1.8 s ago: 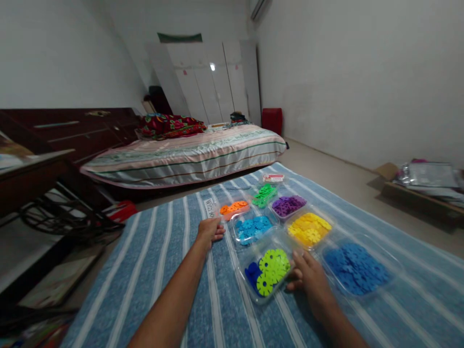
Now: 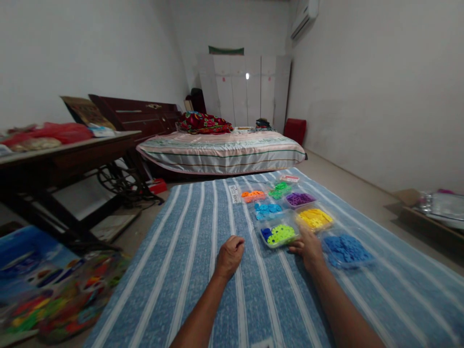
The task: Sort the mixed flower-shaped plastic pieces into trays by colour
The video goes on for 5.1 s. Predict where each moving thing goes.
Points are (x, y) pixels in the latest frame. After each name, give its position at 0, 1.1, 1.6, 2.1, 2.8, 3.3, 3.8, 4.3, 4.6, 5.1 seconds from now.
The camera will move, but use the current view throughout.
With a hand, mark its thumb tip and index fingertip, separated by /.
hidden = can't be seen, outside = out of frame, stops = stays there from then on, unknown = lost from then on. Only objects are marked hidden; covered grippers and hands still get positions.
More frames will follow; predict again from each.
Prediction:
clear plastic tray (lime and navy pieces): (278, 233) (277, 233) (263, 231) (243, 229) (242, 229) (238, 204) (205, 230) stops
clear plastic tray (light blue pieces): (268, 209) (268, 209) (268, 209) (268, 209) (268, 209) (268, 209) (268, 209) (268, 209) (267, 210) (262, 217)
left hand: (241, 245)/(246, 245) (242, 241)/(244, 241) (234, 227)/(237, 228) unknown
right hand: (298, 225)/(298, 229) (298, 225)/(298, 228) (280, 227)/(286, 222) (252, 245)/(258, 222) (252, 250)/(257, 226) (248, 202)/(256, 199) (232, 208)/(237, 209) unknown

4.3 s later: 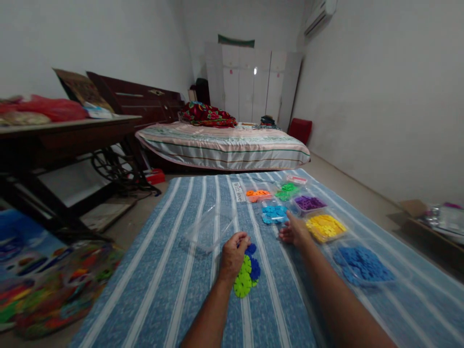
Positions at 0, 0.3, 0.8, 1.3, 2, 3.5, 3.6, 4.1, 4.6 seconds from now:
clear plastic tray (light blue pieces): (276, 213) (275, 211) (271, 219) (248, 236) (259, 224) (284, 213) stops
left hand: (249, 238)/(248, 237) (249, 238)/(249, 237) (238, 230)/(244, 232) (222, 230)/(236, 232) (254, 242)/(251, 237) (258, 219)/(258, 219) (256, 209)/(257, 206) (255, 198)/(253, 200) (249, 208)/(247, 213)

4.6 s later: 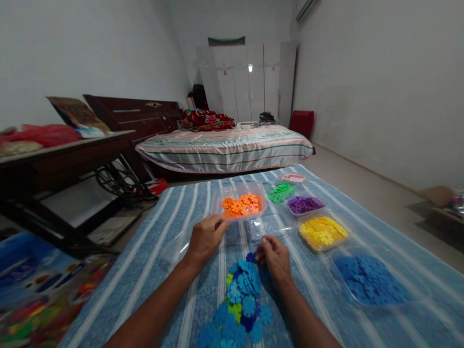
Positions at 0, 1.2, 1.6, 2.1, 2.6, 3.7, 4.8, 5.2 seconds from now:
clear plastic tray (orange pieces): (241, 204) (241, 258) (241, 252) (237, 251) (220, 212) (208, 203) stops
clear plastic tray (lime and navy pieces): (182, 247) (182, 247) (182, 247) (182, 247) (182, 247) (188, 232) (175, 234) (175, 234)
left hand: (228, 222)/(227, 227) (218, 292)/(221, 301) (207, 280)/(202, 284) (203, 275)/(207, 271) (205, 234)/(206, 232) (194, 250)/(193, 256) (351, 268)/(338, 261) (333, 264)/(328, 246)
right hand: (262, 238)/(259, 241) (255, 261)/(257, 238) (255, 261)/(259, 236) (256, 261)/(256, 233) (264, 242)/(261, 238) (258, 240)/(258, 240) (269, 229)/(269, 234) (271, 232)/(268, 234)

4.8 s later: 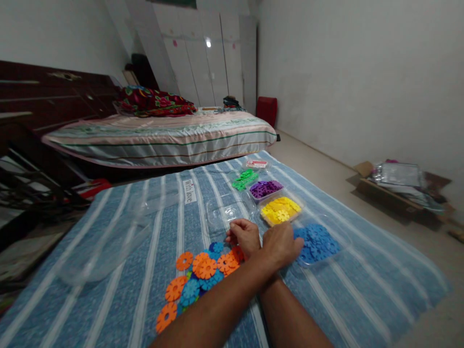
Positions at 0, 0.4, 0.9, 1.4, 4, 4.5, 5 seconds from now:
clear plastic tray (blue pieces): (318, 243) (317, 240) (245, 221) (204, 226) (311, 254) stops
clear plastic tray (yellow pieces): (281, 211) (281, 211) (281, 211) (281, 211) (281, 211) (282, 212) (245, 203)
left hand: (301, 243)/(292, 238) (288, 242)/(285, 227) (224, 234)/(216, 219) unknown

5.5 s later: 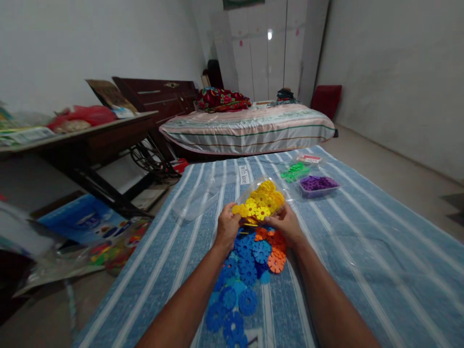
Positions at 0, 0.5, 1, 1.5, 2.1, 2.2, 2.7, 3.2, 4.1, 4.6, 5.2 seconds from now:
clear plastic tray (yellow pieces): (262, 201) (261, 207) (260, 206) (261, 205) (266, 202) (271, 199) (267, 194) (299, 184) (330, 213) stops
left hand: (242, 215)/(238, 204) outside/(258, 308) (255, 286)/(261, 259) (243, 237)/(238, 221) (238, 235)/(231, 217) (239, 235)/(234, 220) (242, 204)/(237, 196) (280, 187)/(282, 183) (321, 198)/(318, 202) (314, 196)/(311, 199) (299, 184)/(294, 184)
right hand: (265, 219)/(270, 200) (264, 221)/(272, 202) (261, 221)/(270, 201) (260, 223)/(270, 201) (256, 223)/(268, 200) (262, 218)/(276, 197) (281, 202)/(284, 195) (264, 213)/(265, 209) (264, 210)/(263, 211) (264, 210)/(264, 211) (262, 213)/(258, 210)

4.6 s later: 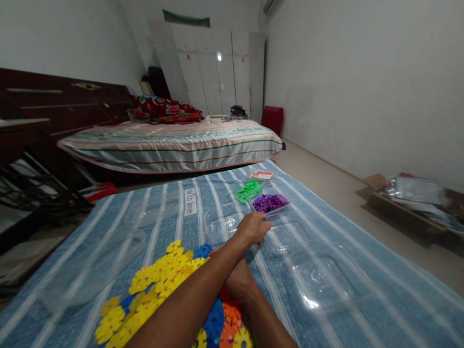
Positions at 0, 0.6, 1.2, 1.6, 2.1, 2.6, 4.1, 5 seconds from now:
clear plastic tray (purple pieces): (269, 204) (270, 205) (260, 195) (187, 243) (172, 257) hidden (261, 189) (264, 213)
left hand: (272, 225)/(270, 227) (256, 211)/(251, 211) (241, 206)/(243, 203) (161, 256)/(167, 238) (128, 293)/(125, 268) unknown
right hand: (213, 262)/(213, 262) (210, 268)/(205, 265) (218, 254)/(220, 252) (238, 241)/(238, 234) (218, 265)/(222, 242) (209, 276)/(215, 246) (207, 266)/(203, 258) (209, 265)/(203, 254)

